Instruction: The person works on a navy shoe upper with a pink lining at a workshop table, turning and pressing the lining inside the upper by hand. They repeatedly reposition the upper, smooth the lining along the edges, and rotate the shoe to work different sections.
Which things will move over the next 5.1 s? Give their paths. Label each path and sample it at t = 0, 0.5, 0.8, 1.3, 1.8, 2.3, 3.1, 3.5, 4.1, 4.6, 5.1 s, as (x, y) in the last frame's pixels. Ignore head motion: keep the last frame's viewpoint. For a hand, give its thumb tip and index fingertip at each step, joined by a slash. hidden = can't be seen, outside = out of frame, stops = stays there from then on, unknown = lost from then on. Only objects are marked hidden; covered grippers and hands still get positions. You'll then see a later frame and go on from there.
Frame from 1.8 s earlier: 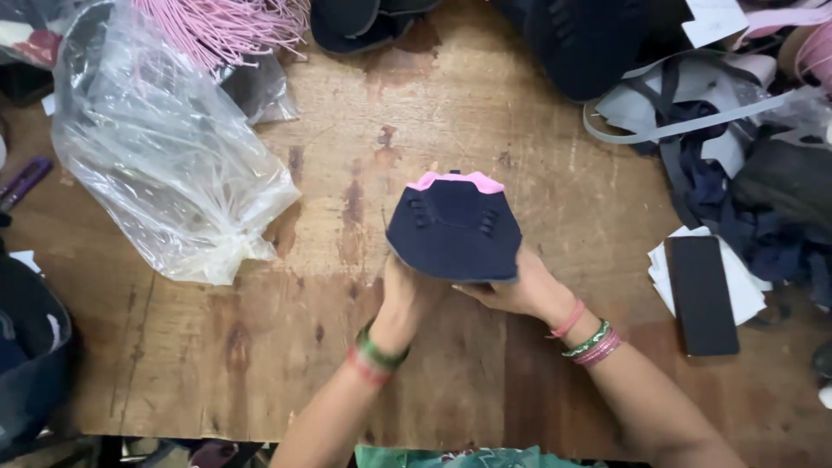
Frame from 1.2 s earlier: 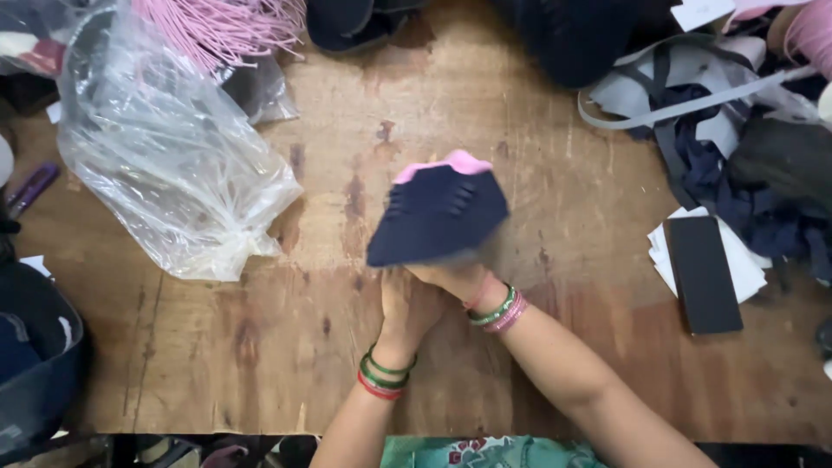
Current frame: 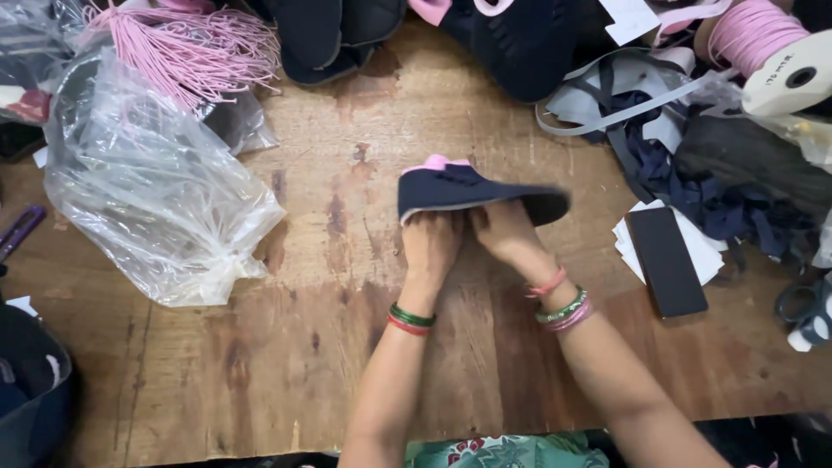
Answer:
navy shoe upper with pink lining: (471, 190) (479, 172) (479, 172) (453, 192) (471, 201) (473, 234) (468, 243) (438, 221) (491, 211) (484, 212) (484, 224)
left hand: (458, 210)/(446, 192) (446, 211)/(449, 204) (447, 223)/(447, 204) (436, 224)/(430, 199) (435, 232)/(439, 232) (453, 273)/(447, 243) (463, 299)/(446, 263) (438, 284)/(436, 260) (469, 237)/(469, 208) (457, 246)/(451, 224) (472, 258)/(464, 227)
right hand: (477, 207)/(474, 191) (467, 189)/(466, 187) (453, 197)/(436, 188) (406, 208)/(413, 200) (448, 219)/(438, 194) (455, 289)/(447, 249) (406, 233)/(398, 209) (403, 231)/(395, 212) (495, 245)/(484, 226) (475, 229)/(467, 209) (493, 254)/(473, 233)

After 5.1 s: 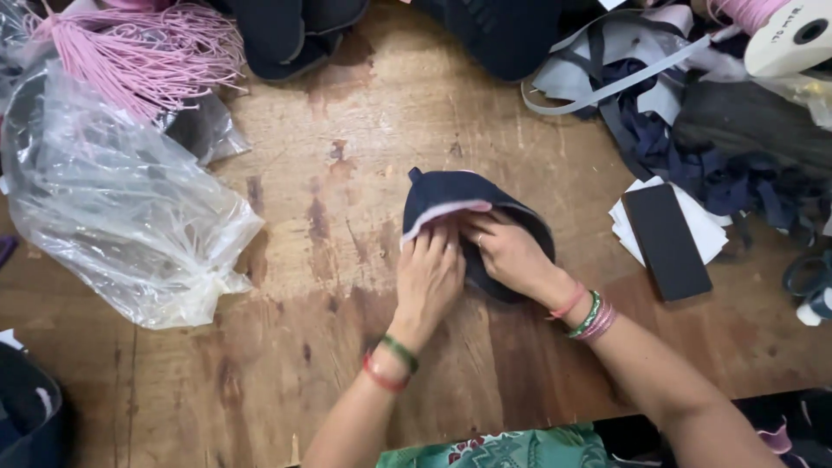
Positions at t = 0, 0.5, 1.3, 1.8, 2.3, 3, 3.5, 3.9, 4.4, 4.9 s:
navy shoe upper with pink lining: (471, 213) (472, 200) (472, 201) (483, 189) (400, 215) (381, 211) (393, 208) (394, 193) (420, 199) (380, 205)
left hand: (459, 250)/(449, 218) (458, 242)/(452, 209) (466, 246)/(440, 212) (460, 291)/(455, 278) (435, 259)/(438, 235) (424, 215)/(423, 206) (430, 212)/(423, 194) (418, 199)/(420, 175) (435, 250)/(437, 235) (383, 213)/(386, 212)
right hand: (481, 243)/(459, 223) (479, 239)/(460, 213) (476, 241)/(456, 216) (432, 211)/(432, 193) (420, 254)/(416, 236) (438, 223)/(417, 212) (451, 219)/(432, 210) (440, 224)/(428, 204) (440, 212)/(430, 198) (422, 221)/(409, 205)

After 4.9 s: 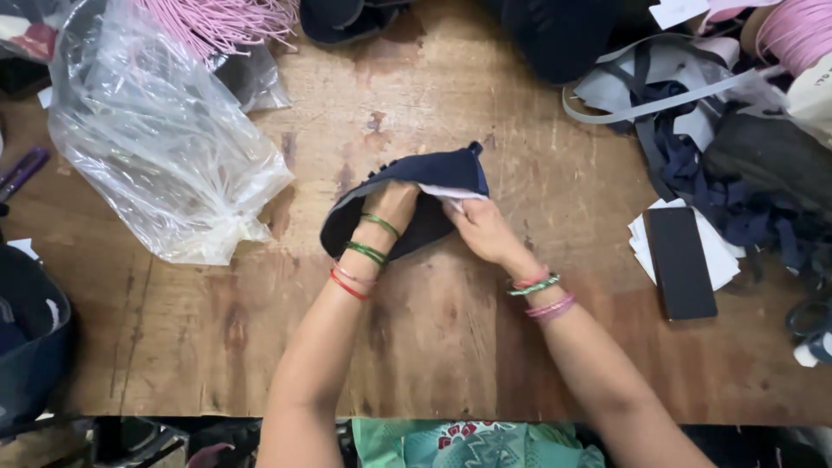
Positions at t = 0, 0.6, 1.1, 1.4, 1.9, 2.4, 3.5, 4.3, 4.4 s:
navy shoe upper with pink lining: (410, 189) (415, 196) (447, 197) (451, 227) (481, 238) (440, 213) (439, 213) (443, 202) (445, 207)
left hand: (409, 198)/(412, 198) (491, 216)/(489, 198) (512, 187)/(498, 152) (515, 163)/(511, 131) (459, 298)/(457, 265) (459, 289)/(455, 284) (431, 221)/(437, 208) (456, 241)/(453, 191) (447, 238)/(450, 216)
right hand: (449, 208)/(439, 191) (417, 294)/(434, 231) (469, 262)/(472, 247) (449, 299)/(474, 251) (462, 268)/(460, 233) (435, 241)/(441, 233) (476, 233)/(458, 190) (477, 249)/(459, 210) (493, 241)/(478, 191)

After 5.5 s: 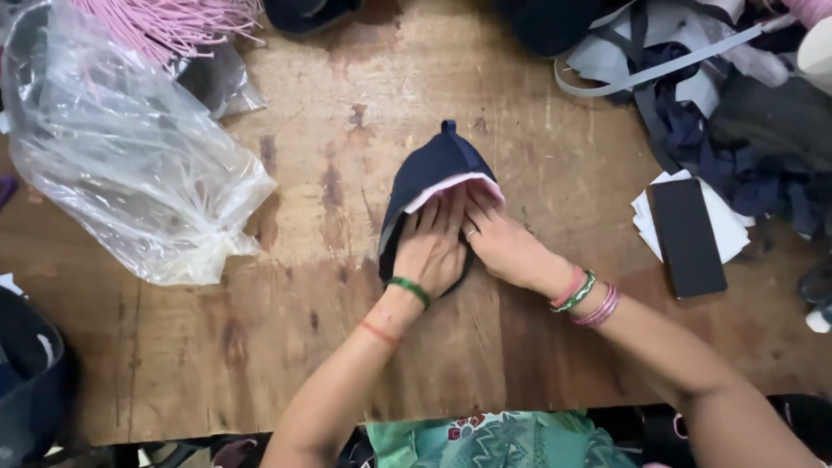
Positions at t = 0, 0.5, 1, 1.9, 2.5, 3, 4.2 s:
navy shoe upper with pink lining: (438, 190) (433, 198) (428, 196) (431, 203) (489, 227) hidden hidden
navy shoe upper with pink lining: (546, 21) (546, 21) (546, 21) (546, 21) (546, 21) (546, 21) (392, 277)
left hand: (459, 246)/(458, 193) (445, 230)/(435, 189) (414, 209)/(420, 193) (424, 263)/(423, 219) (418, 249)/(429, 236) (435, 341)/(425, 302) (410, 294)/(398, 258)
right hand: (481, 240)/(464, 207) (488, 229)/(459, 209) (446, 223)/(432, 191) (445, 229)/(427, 196) (546, 201)/(508, 201) (765, 300)/(777, 259) (506, 328)/(492, 318)

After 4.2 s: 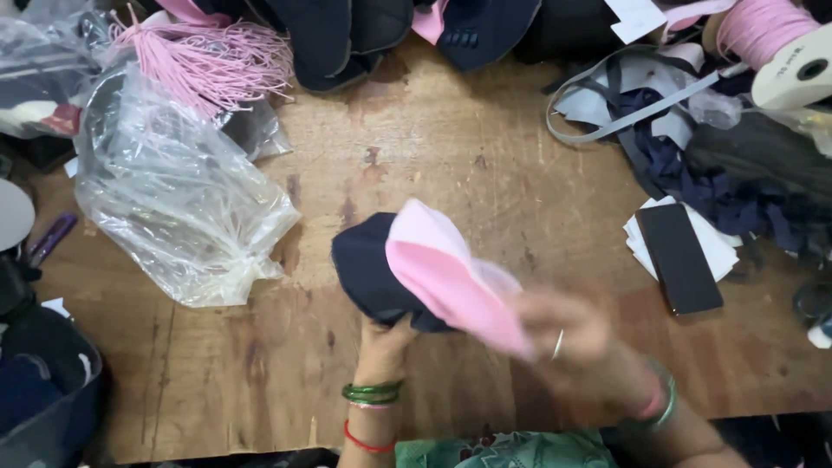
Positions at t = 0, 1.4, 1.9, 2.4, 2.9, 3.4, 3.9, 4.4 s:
navy shoe upper with pink lining: (413, 273) (435, 309) (428, 281) (443, 208) (460, 204) (456, 208) (456, 193) (450, 191)
left hand: (425, 315)/(414, 282) (481, 358)/(475, 312) (462, 321)/(460, 292) (443, 245)/(448, 234) (470, 235)/(466, 235) (464, 236)/(461, 233) (465, 222)/(460, 224) (457, 217)/(458, 218)
right hand: (512, 332)/(499, 322) (403, 222)/(405, 222) (433, 200)/(434, 192) (483, 221)/(483, 199) (487, 243)/(492, 230) (490, 241)/(502, 216) (437, 287)/(445, 270) (438, 288)/(435, 271)

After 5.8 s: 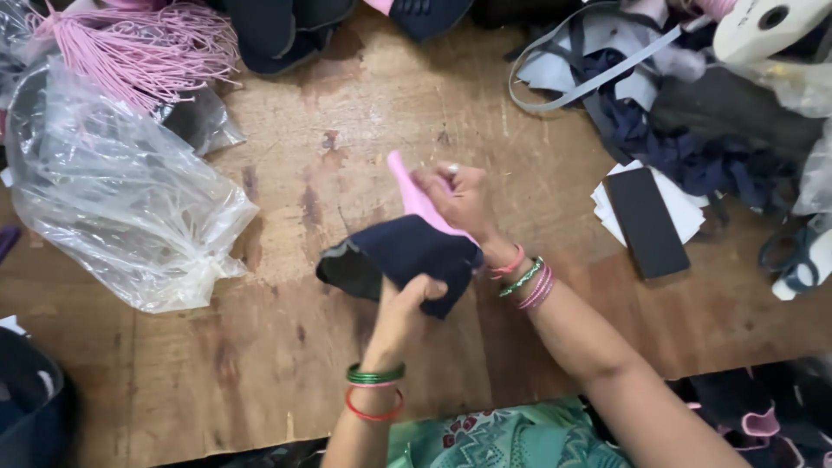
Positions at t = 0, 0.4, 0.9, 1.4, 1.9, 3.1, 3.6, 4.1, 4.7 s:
navy shoe upper with pink lining: (406, 250) (440, 195) (432, 193) (460, 170) (447, 184) (445, 163) (452, 142) (448, 196) (425, 182)
left hand: (436, 282)/(440, 253) (442, 232)/(444, 216) (458, 228)/(444, 192) (464, 222)/(442, 185) (471, 237)/(446, 194) (470, 220)/(452, 185) (465, 230)/(453, 203) (442, 217)/(430, 195) (412, 214)/(412, 208)
right hand: (430, 177)/(426, 190) (470, 203)/(463, 182) (461, 218)/(473, 187) (460, 202)/(456, 189) (437, 218)/(443, 215) (423, 191)/(416, 168) (421, 181)/(428, 183) (436, 226)/(437, 218) (419, 264)/(415, 228)

